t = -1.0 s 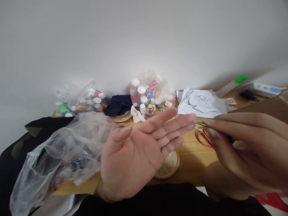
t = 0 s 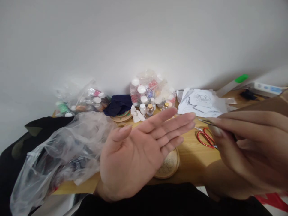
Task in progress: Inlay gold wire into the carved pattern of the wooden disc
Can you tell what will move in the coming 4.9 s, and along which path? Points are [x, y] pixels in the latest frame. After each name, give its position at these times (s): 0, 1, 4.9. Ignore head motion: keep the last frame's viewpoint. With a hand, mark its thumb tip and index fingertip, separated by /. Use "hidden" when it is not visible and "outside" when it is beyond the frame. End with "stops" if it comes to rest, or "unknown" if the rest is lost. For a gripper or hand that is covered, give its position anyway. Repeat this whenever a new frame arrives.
left hand: [133, 124]/[178, 109] [132, 123]/[181, 108] [128, 128]/[179, 108]
right hand: [212, 126]/[204, 120] [210, 126]/[197, 125] [205, 125]/[194, 121]

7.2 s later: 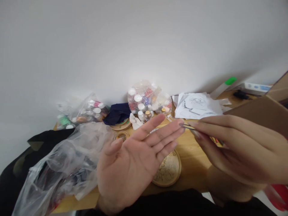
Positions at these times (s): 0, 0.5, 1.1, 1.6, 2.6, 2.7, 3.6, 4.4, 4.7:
left hand: [122, 137]/[165, 116] [124, 135]/[166, 115] [122, 136]/[163, 114] [122, 136]/[164, 115] [122, 136]/[162, 113] [122, 136]/[162, 113] [121, 144]/[164, 113] [124, 140]/[164, 114] [122, 142]/[164, 113]

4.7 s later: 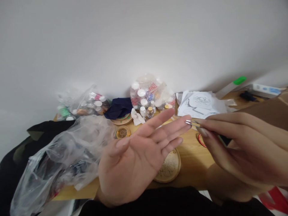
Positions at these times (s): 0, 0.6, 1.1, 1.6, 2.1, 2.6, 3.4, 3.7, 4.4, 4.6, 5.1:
metal tweezers: [197, 124] [195, 125] [197, 131] [199, 139] [208, 129] [209, 128] [210, 128] [212, 125] [208, 125] stops
left hand: [128, 137]/[175, 109] [131, 140]/[175, 108] [129, 136]/[175, 109] [132, 126]/[178, 108] [134, 122]/[181, 111] [134, 123]/[178, 112] [135, 125]/[178, 114] [134, 124]/[176, 114] [131, 126]/[177, 112] [132, 128]/[177, 111] [133, 136]/[176, 113]
right hand: [203, 122]/[194, 126] [204, 124]/[194, 128] [205, 130]/[197, 132] [203, 139]/[200, 143] [216, 127]/[201, 130] [220, 125]/[199, 129] [220, 126]/[204, 130] [222, 123]/[207, 126] [214, 126]/[200, 128] [214, 125]/[200, 129] [216, 124]/[202, 126]

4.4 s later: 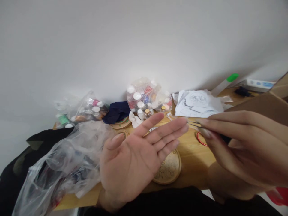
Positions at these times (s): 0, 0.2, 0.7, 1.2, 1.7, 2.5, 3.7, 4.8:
left hand: [123, 131]/[165, 115] [123, 133]/[165, 114] [123, 141]/[164, 116] [123, 135]/[165, 115] [125, 131]/[165, 114] [123, 138]/[163, 116] [122, 140]/[164, 116] [122, 142]/[164, 116]
right hand: [203, 126]/[192, 127] [204, 125]/[193, 128] [205, 123]/[194, 126] [206, 126]/[198, 130] [205, 127]/[195, 130] [203, 124]/[193, 127] [207, 130]/[198, 133] [201, 125]/[195, 129]

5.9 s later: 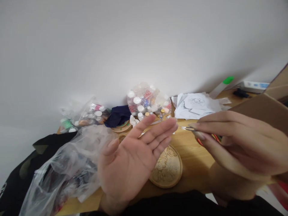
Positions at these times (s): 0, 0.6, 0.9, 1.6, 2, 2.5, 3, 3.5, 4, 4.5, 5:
metal tweezers: [192, 129] [188, 130] [188, 130] [189, 132] [189, 129] [189, 135] [187, 127] [187, 127] [189, 120] [182, 126] [181, 128]
left hand: [118, 135]/[156, 117] [118, 136]/[156, 117] [118, 137]/[155, 117] [117, 137]/[154, 117] [118, 137]/[156, 117] [118, 136]/[156, 117] [118, 136]/[156, 117] [118, 138]/[155, 116] [118, 136]/[155, 117] [127, 133]/[168, 120] [131, 131]/[169, 121]
right hand: [196, 128]/[193, 135] [192, 130]/[192, 133] [192, 129]/[191, 133] [192, 131]/[190, 135] [192, 129]/[190, 131] [191, 133]/[190, 134] [190, 127]/[190, 129] [190, 127]/[189, 130] [192, 120]/[190, 123] [185, 126]/[182, 127] [182, 129]/[182, 129]

